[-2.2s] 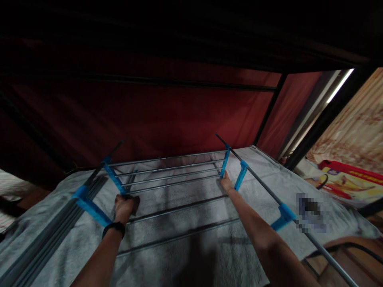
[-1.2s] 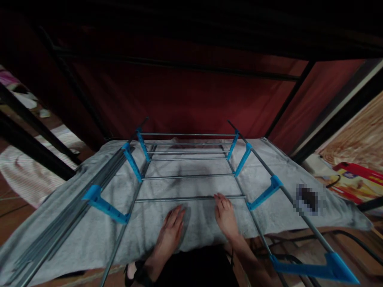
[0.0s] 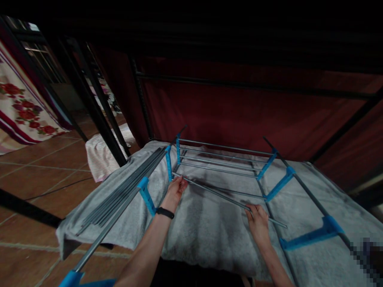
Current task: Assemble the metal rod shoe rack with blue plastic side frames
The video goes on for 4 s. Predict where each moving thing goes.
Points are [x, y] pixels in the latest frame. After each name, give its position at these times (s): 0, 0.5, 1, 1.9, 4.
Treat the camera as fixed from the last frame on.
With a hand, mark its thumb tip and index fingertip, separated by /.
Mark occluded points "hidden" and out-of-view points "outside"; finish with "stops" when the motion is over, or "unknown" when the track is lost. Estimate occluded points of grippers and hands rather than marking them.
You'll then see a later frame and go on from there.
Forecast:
gray metal rod: [226, 199] [226, 194] [227, 190] [226, 174] [216, 160]
left hand: [182, 178]/[181, 178] [182, 176]/[182, 175] [183, 171]/[183, 170] [180, 157]/[182, 155] [292, 186]/[286, 184]
right hand: [247, 211]/[246, 207] [247, 205]/[245, 202] [249, 200]/[247, 197] [251, 185]/[249, 182] [256, 213]/[253, 198]

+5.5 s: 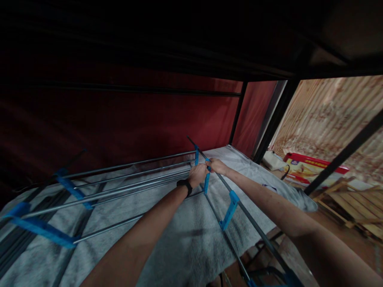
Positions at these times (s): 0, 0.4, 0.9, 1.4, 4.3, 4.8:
metal shoe rack with blue side frames: [150, 212] [150, 213] [150, 212] [150, 212] [151, 216] [149, 220]
gray metal rod: hidden [138, 186] [139, 185] [137, 185] [120, 194] [120, 194]
right hand: [205, 162]/[206, 167] [206, 160]/[206, 167] [206, 160]/[205, 166] [206, 162]/[205, 166] [207, 159]/[200, 165] [210, 179]/[207, 187]

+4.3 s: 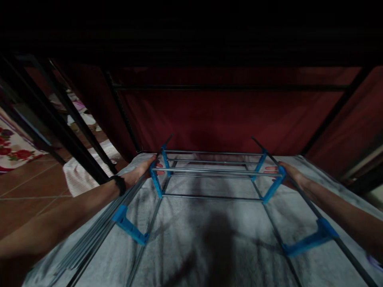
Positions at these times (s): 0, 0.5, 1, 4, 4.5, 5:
gray metal rod: hidden hidden hidden hidden [203, 268] [209, 244]
left hand: [158, 157]/[160, 166] [155, 187]/[158, 190] [160, 188]/[162, 189] unknown
right hand: [277, 164]/[268, 168] [277, 187]/[272, 195] unknown

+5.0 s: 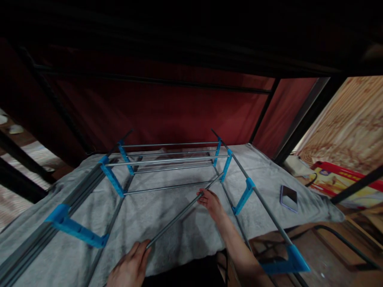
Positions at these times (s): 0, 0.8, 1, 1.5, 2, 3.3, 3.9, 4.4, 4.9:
gray metal rod: [171, 224] [171, 203] [170, 200] [167, 184] [175, 174] stops
right hand: [204, 190]/[201, 191] [201, 179]/[200, 180] [203, 177]/[201, 179] [202, 174]/[200, 175] [190, 174]/[188, 174] unknown

